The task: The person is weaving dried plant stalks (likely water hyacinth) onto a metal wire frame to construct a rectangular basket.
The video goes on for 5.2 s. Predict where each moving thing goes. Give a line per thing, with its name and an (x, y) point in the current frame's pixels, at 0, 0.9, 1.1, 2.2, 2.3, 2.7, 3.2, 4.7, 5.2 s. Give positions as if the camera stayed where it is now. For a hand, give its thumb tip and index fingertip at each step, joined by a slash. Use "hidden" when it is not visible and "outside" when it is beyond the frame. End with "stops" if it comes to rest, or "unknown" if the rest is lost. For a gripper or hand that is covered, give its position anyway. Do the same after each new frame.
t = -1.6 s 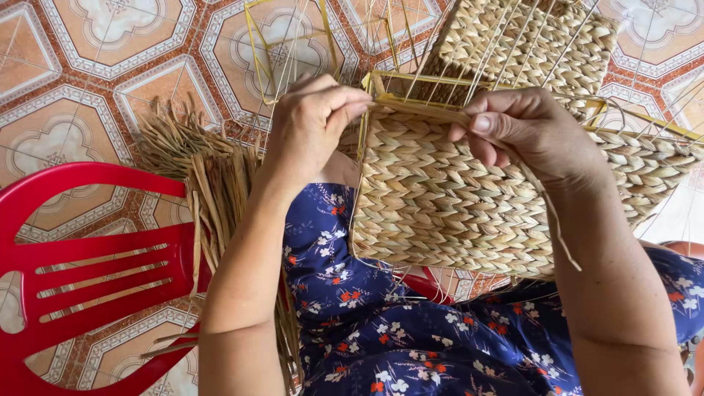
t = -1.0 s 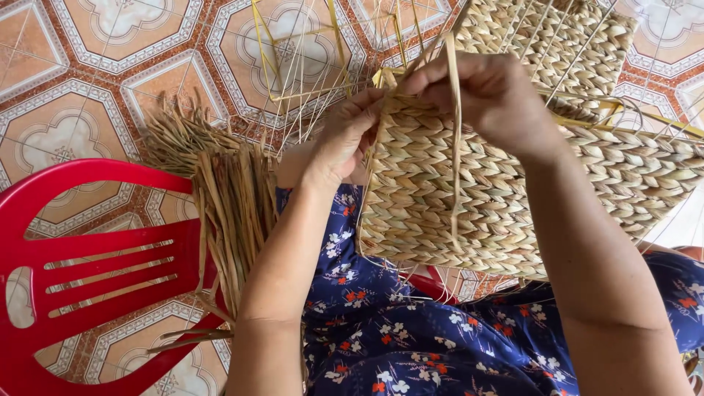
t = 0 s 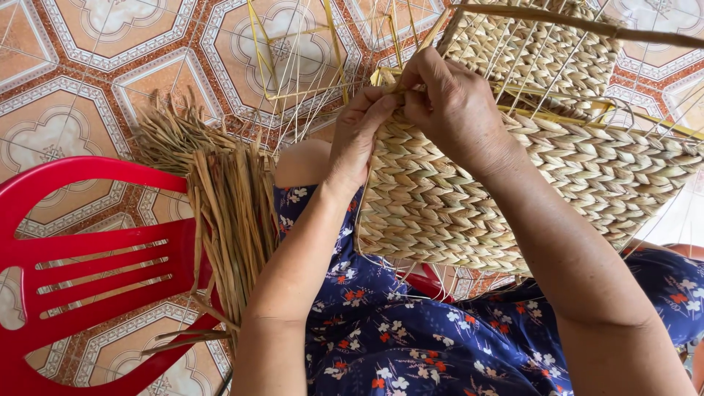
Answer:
single dried water hyacinth stalk: (495, 11) (468, 180) (426, 207) (400, 200) (402, 201) (403, 192) (402, 186) (429, 98) (407, 116)
left hand: (387, 102)/(393, 94) (375, 98)/(394, 103) (370, 102)/(392, 105) (377, 113)/(399, 110) (378, 112)/(397, 113) (379, 111)/(389, 116) (364, 113)/(382, 107) (390, 109)/(392, 109) (393, 107)/(394, 110)
right hand: (414, 89)/(416, 77) (405, 134)/(404, 128) (404, 152)/(390, 142) (416, 111)/(415, 102) (417, 111)/(416, 104) (408, 95)/(420, 107) (384, 60)/(387, 49) (410, 119)/(410, 100) (392, 118)/(411, 93)

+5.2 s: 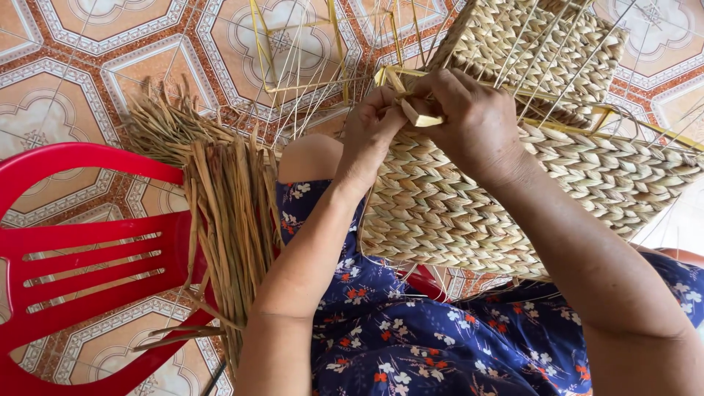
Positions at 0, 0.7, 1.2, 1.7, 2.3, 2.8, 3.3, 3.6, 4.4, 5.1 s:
woven basket on yellow wire frame: (506, 187) (508, 183) (495, 184) (492, 187) (491, 185) (495, 185) (495, 189) (497, 191) (500, 191) (498, 197)
single dried water hyacinth stalk: (420, 117) (514, 116) (457, 37) (470, 58) (463, 57) (442, 53) (433, 35) (445, 53) (444, 165) (477, 180)
left hand: (406, 107)/(406, 111) (408, 110)/(410, 113) (406, 112)/(406, 113) (401, 117)/(411, 110) (405, 114)/(413, 108) (403, 116)/(407, 104) (407, 113)/(412, 90) (407, 116)/(415, 94) (386, 107)/(418, 105) (414, 122)/(425, 117)
right hand: (405, 118)/(427, 94) (604, 144)/(599, 153) (446, 122)/(448, 120) (438, 129)/(438, 120) (418, 116)/(422, 107) (415, 112)/(421, 104) (416, 105)/(429, 107) (418, 108)/(429, 104) (419, 116)/(424, 121) (428, 118)/(419, 126)

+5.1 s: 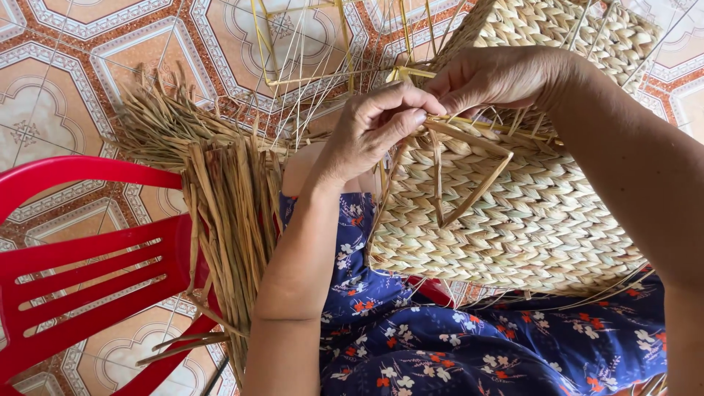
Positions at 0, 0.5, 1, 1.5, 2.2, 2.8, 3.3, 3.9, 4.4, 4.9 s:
single dried water hyacinth stalk: (489, 178) (486, 176) (487, 185) (492, 185) (451, 153) (445, 152) (441, 144) (416, 116) hidden hidden
left hand: (425, 117)/(436, 111) (417, 102)/(414, 104) (414, 109)/(412, 109) (421, 114)/(414, 112) (407, 112)/(409, 113) (404, 111)/(406, 116) (405, 107)/(407, 111) (404, 106)/(407, 111) (392, 98)/(402, 93) (396, 99)/(409, 115)
right hand: (438, 112)/(426, 120) (426, 114)/(411, 120) (427, 121)/(409, 130) (433, 114)/(412, 124) (446, 97)/(444, 94) (418, 89)/(425, 106) (438, 116)/(415, 105) (435, 111)/(409, 98) (449, 116)/(430, 107) (417, 87)/(416, 74)

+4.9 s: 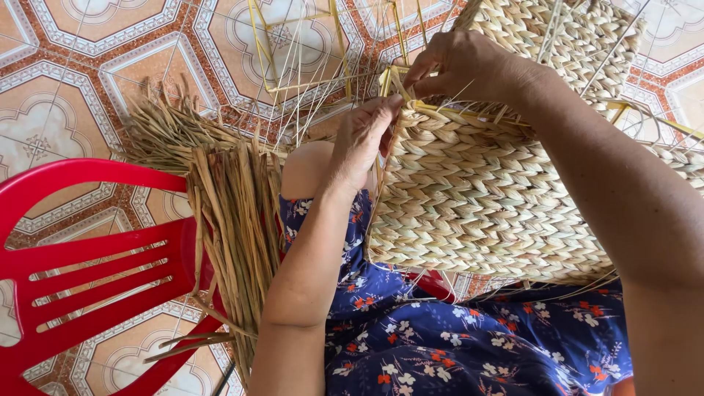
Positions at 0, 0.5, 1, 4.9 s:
woven basket on yellow wire frame: (512, 187) (508, 187) (530, 188) (513, 181)
left hand: (392, 101)/(406, 116) (390, 104)/(391, 108) (411, 111)/(404, 72) (397, 162)/(390, 138)
right hand: (412, 89)/(411, 76) (464, 106)/(457, 105) (691, 87)/(676, 98) unknown

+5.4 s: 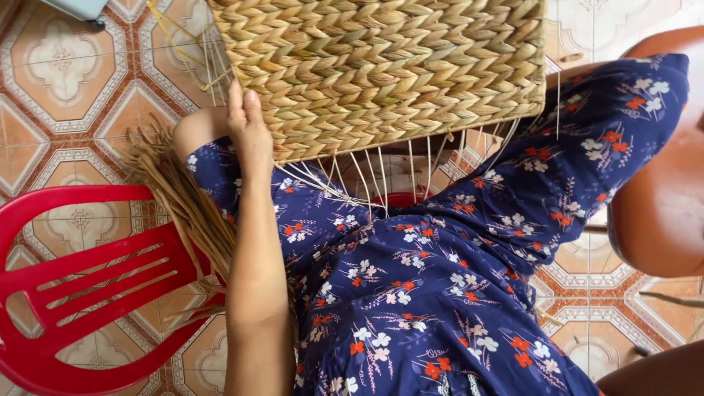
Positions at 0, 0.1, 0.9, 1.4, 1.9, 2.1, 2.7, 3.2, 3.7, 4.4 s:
woven basket on yellow wire frame: (391, 61) (382, 60) (374, 57) (379, 75) (385, 74) (389, 72) (399, 60) (397, 48) outside outside
metal scissors: hidden hidden (541, 155) (525, 162) (512, 162) (512, 167) (541, 156) (571, 127) (568, 115) (551, 117)
left hand: (250, 90)/(242, 70) (249, 92)/(241, 72) (363, 118)/(365, 117) (457, 140)/(453, 134) (457, 141)/(451, 136) (458, 143)/(451, 137) (367, 96)/(359, 81) (258, 74)/(269, 56) outside outside

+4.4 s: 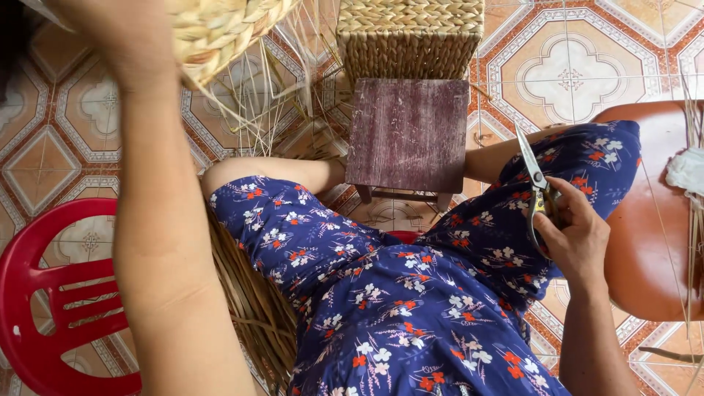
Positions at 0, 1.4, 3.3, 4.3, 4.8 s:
woven basket on yellow wire frame: (225, 27) (379, 95) (408, 117) (437, 122) (414, 115)
metal scissors: (539, 183) (571, 149) (659, 299) (616, 235) (587, 184)
left hand: (295, 12)/(295, 13) (379, 236)/(392, 206) (180, 17)/(205, 15) (262, 68)/(270, 34) (278, 61)/(282, 35)
right hand: (531, 211)/(550, 179) (560, 177)/(578, 142) outside (586, 282)/(591, 236) (573, 219)/(572, 180)

